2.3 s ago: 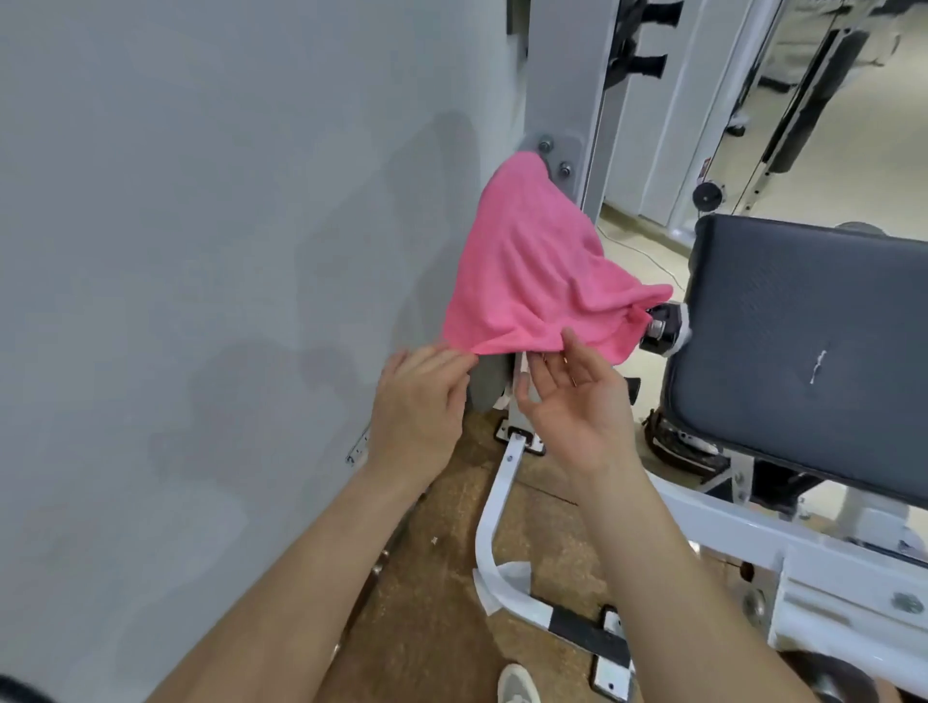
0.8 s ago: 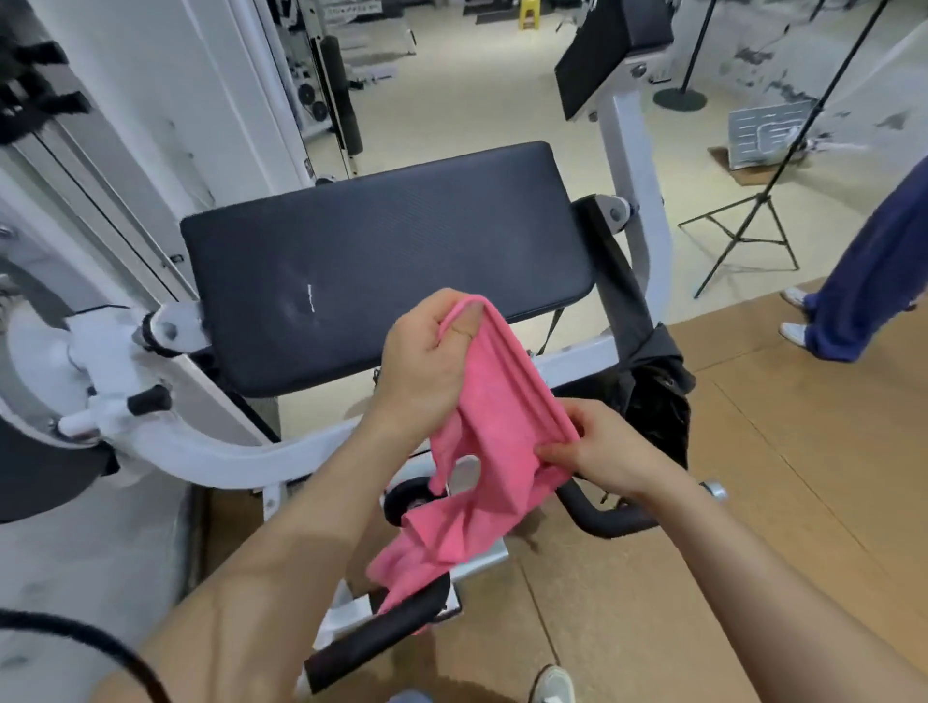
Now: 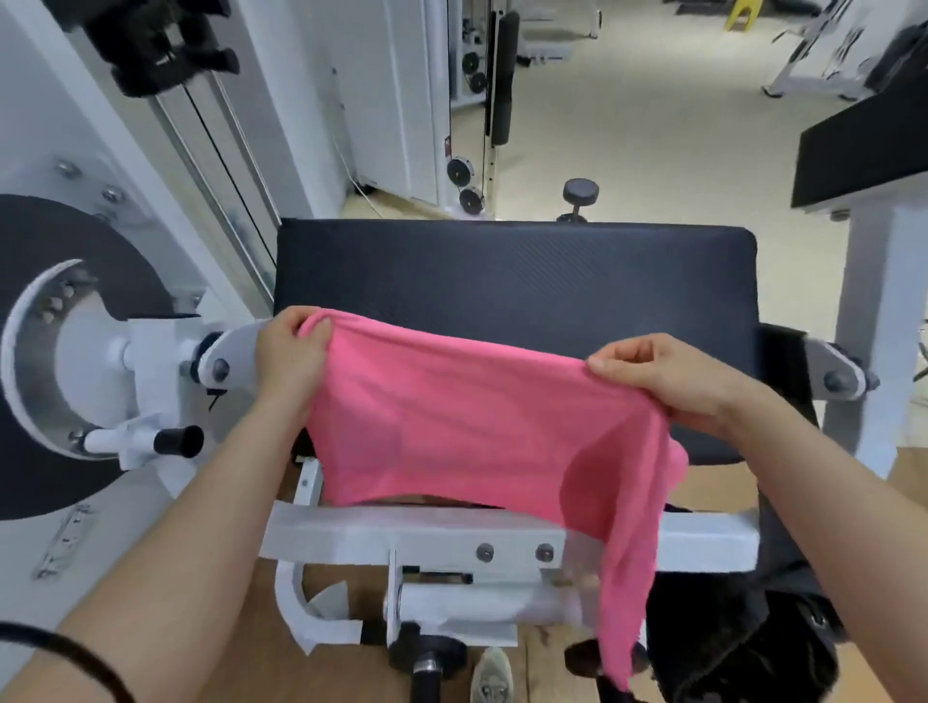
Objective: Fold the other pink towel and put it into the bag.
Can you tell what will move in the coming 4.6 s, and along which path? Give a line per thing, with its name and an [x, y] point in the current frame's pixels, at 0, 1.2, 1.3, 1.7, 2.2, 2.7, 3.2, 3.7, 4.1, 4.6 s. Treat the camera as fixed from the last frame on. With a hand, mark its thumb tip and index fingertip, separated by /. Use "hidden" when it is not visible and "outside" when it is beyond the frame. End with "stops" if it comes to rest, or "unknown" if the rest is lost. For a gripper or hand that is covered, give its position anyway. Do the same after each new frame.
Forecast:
pink towel: [500, 423] [451, 348] [453, 350] [450, 325] [493, 319] [503, 306] [500, 301] [481, 328] [491, 337] [466, 341]
left hand: [324, 324]/[333, 315] [456, 309]/[467, 260] [459, 306]/[470, 265] [637, 287]/[646, 264] [668, 231]/[671, 233] [679, 239]/[671, 233] [681, 295]/[700, 263] [664, 393]/[676, 371] [719, 458]/[720, 432] [681, 403]/[694, 393]
right hand: [586, 371]/[585, 389] [589, 281]/[605, 269] [601, 329]/[620, 315] [647, 300]/[650, 296] [681, 341]/[689, 344] [702, 357]/[712, 366] [714, 343]/[738, 344] [713, 409]/[724, 408] [736, 333]/[744, 296] [709, 249]/[670, 236]

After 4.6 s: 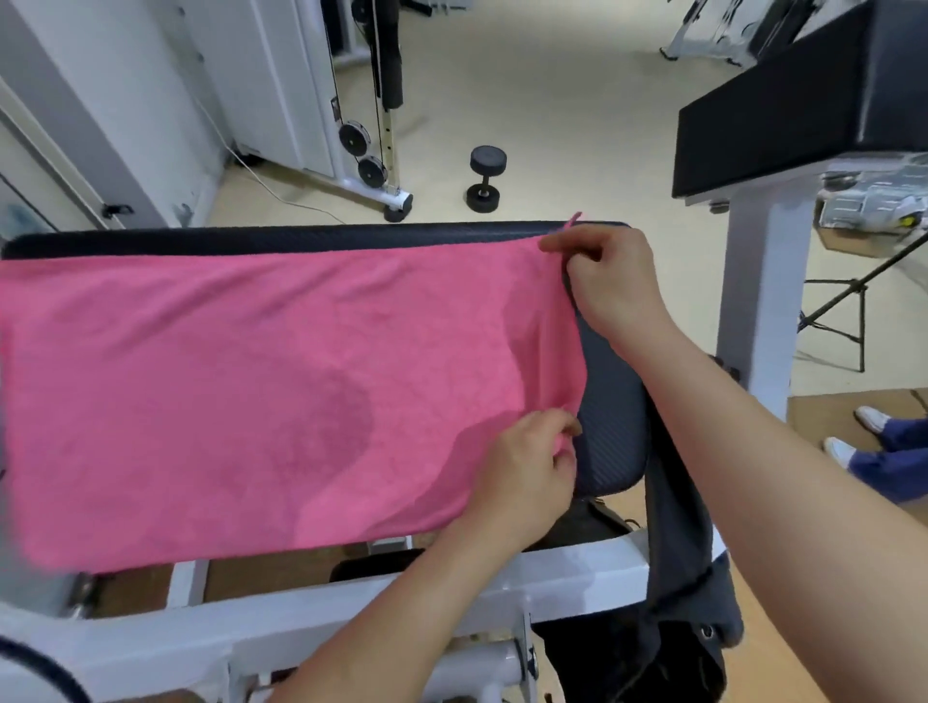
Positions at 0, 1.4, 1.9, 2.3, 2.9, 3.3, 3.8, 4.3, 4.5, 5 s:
pink towel: [290, 399] [171, 419] [185, 405] [188, 411] [206, 399] [285, 318] [272, 333] [289, 369] [314, 393] [323, 387]
left hand: [560, 448]/[575, 434] [27, 544]/[10, 486] [16, 273]/[13, 247] [1, 255]/[1, 255] [45, 290]/[44, 280] [75, 192]/[77, 178] [126, 358]/[72, 342] [230, 512]/[218, 493] [306, 566]/[298, 556] [116, 386]/[72, 354]
right hand: [582, 261]/[538, 245] [124, 293]/[79, 252] [294, 281]/[296, 268] [299, 253]/[304, 260] [341, 240]/[339, 245] [365, 139]/[367, 131] [411, 361]/[435, 349] [455, 394]/[451, 393] [485, 358]/[493, 353] [332, 545]/[341, 556]

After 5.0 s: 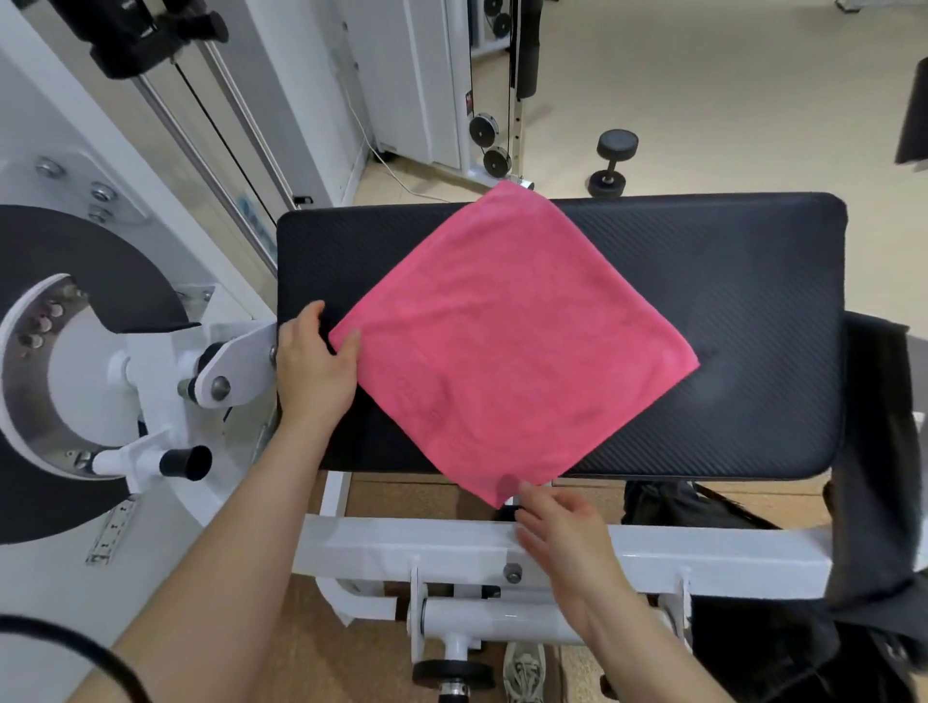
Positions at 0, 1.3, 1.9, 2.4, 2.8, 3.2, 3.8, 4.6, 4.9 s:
pink towel: [510, 345] [516, 358] [516, 402] [522, 386] [519, 389] [532, 347] [518, 325] [525, 319] [537, 330]
left hand: [353, 330]/[322, 304] [448, 493]/[458, 451] [395, 460]/[436, 461] [445, 305]/[447, 297] [444, 318]/[428, 306] [428, 331]/[414, 345] [417, 370]/[413, 331] [536, 380]/[549, 264] [491, 320]/[521, 241]
right hand: [516, 481]/[518, 494] [596, 510]/[591, 464] [621, 462]/[624, 473] [658, 369]/[655, 376] [644, 373]/[662, 355] [663, 273]/[664, 261] [466, 352]/[463, 301] [521, 320]/[516, 310] [566, 339]/[551, 318]

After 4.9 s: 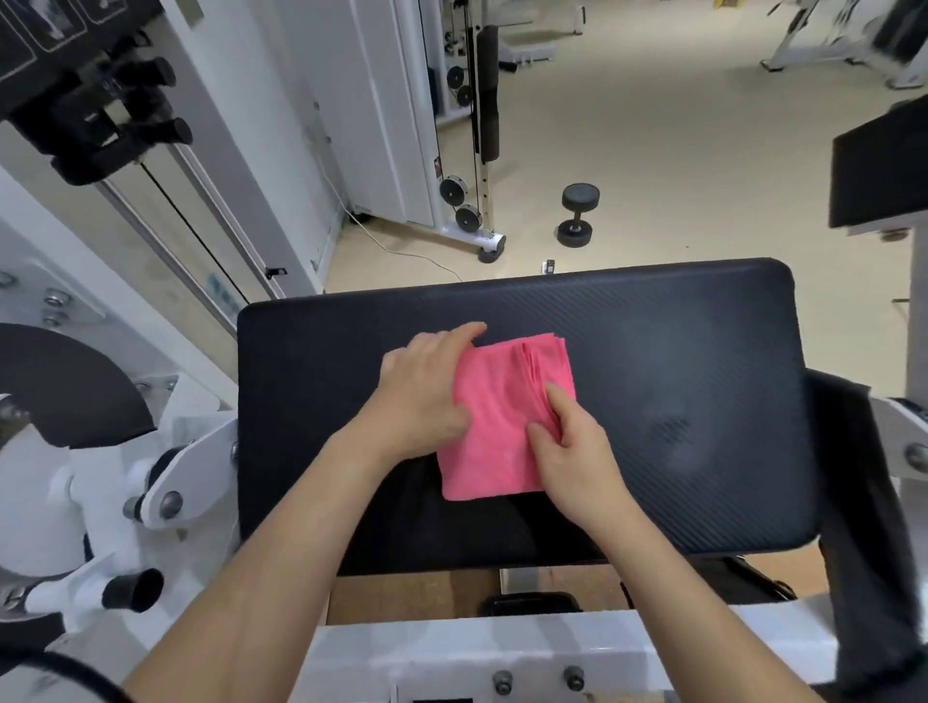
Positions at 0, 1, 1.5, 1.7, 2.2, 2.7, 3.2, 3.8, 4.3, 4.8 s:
pink towel: [505, 416] [494, 501] [497, 491] [499, 487] [498, 486] [506, 515] [501, 495] [506, 518] [617, 599] outside
left hand: [457, 409]/[481, 326] [450, 468]/[426, 479] [508, 536]/[500, 466] [507, 535]/[503, 473] [479, 555]/[488, 514] [480, 565]/[487, 545] [465, 494]/[456, 483] [473, 519]/[458, 495] [659, 669]/[619, 597] outside
right hand: [535, 422]/[517, 403] [514, 438]/[526, 435] [526, 495]/[516, 467] [531, 589]/[520, 520] [538, 551]/[523, 520] [558, 575]/[542, 535] [540, 493]/[539, 478] [539, 522]/[555, 489] [647, 659]/[625, 606] outside

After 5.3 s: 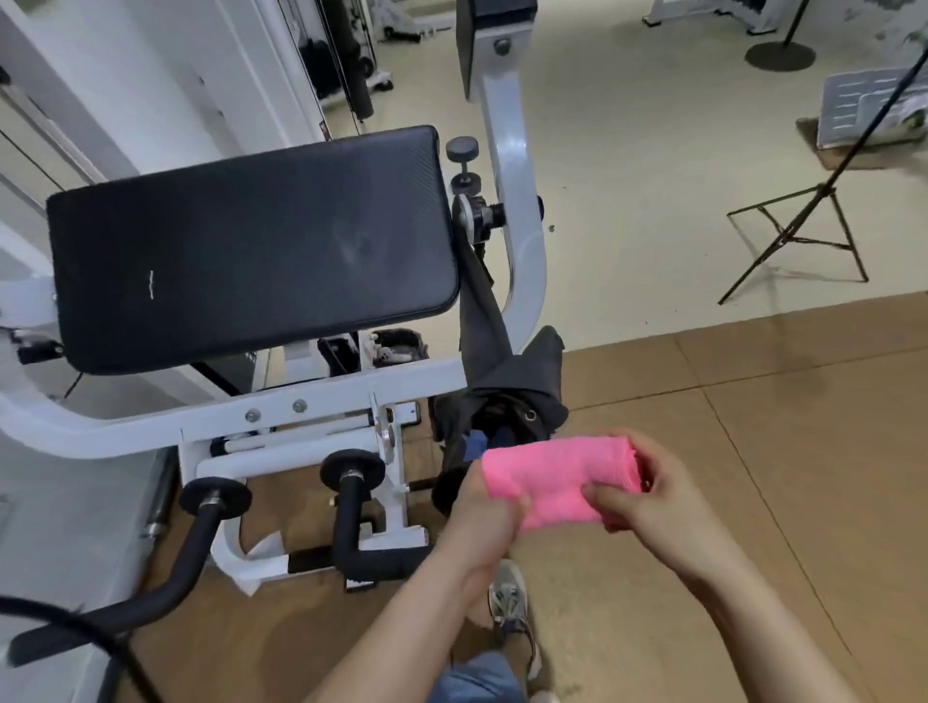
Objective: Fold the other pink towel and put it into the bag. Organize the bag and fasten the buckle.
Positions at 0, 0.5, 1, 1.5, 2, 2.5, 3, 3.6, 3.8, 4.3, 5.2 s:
pink towel: [560, 480] [518, 407] [578, 380] [615, 430] [590, 417] hidden hidden hidden hidden hidden hidden
black canvas backpack: [497, 428] [501, 449] [560, 422] [596, 414] [591, 405] [579, 400] [602, 366] [591, 284] [560, 330] [475, 352] [396, 369]
left hand: [526, 501]/[555, 465] [456, 474]/[442, 473] [486, 407]/[485, 406] [494, 371]/[523, 400] [498, 366]/[523, 376] [461, 391]/[462, 391] [603, 404]/[543, 391] [521, 359]/[509, 342] [405, 314]/[407, 292] [340, 347]/[271, 374] [486, 356]/[458, 327]
right hand: [589, 496]/[587, 450] [547, 418]/[517, 394] [603, 371]/[562, 366] [624, 424]/[598, 425] [584, 414]/[555, 394] [620, 372]/[641, 382] [586, 312]/[585, 315] [615, 146]/[604, 131] [591, 203]/[582, 190] [524, 247]/[517, 232] [473, 296]/[472, 282]

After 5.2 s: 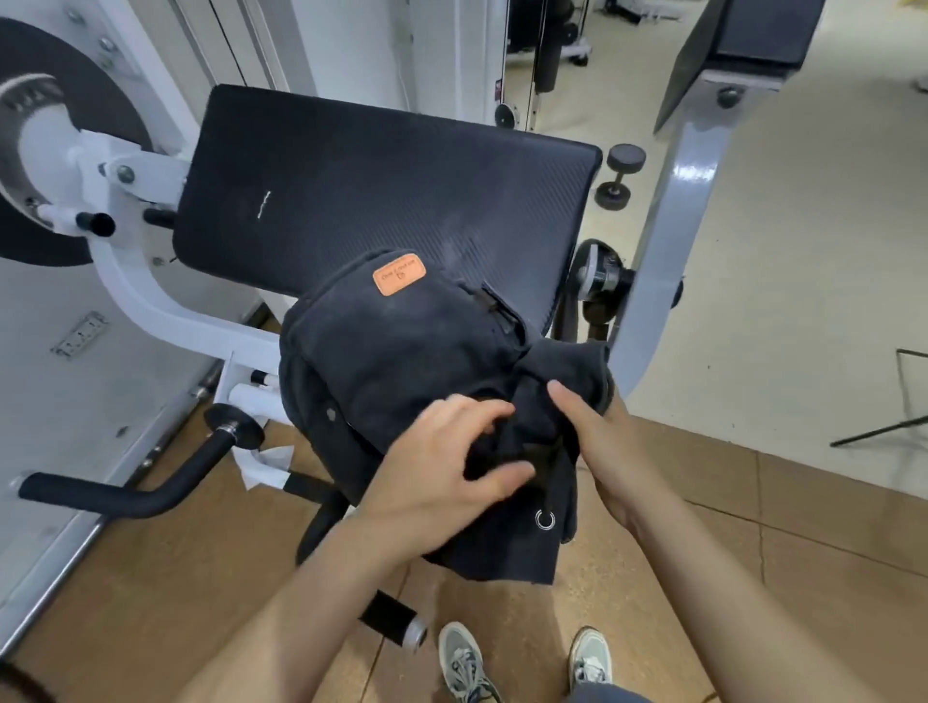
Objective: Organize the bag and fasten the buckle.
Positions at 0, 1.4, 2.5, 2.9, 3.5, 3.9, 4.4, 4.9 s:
black canvas backpack: [435, 406] [463, 427] [478, 411] [486, 411] [590, 491] [619, 528] [558, 409] [493, 393]
left hand: [526, 468]/[514, 411] [376, 248]/[398, 222] [529, 541]/[494, 539] [487, 508]/[489, 507] [697, 669]/[655, 609] outside/[663, 669] [481, 405]/[504, 423] [402, 524]/[423, 504]
right hand: [548, 381]/[557, 358] [533, 456]/[561, 485] [624, 451]/[611, 400] [599, 475]/[584, 466] [705, 503]/[691, 494] [772, 423]/[742, 382] [550, 330]/[503, 252] [444, 419]/[436, 423]

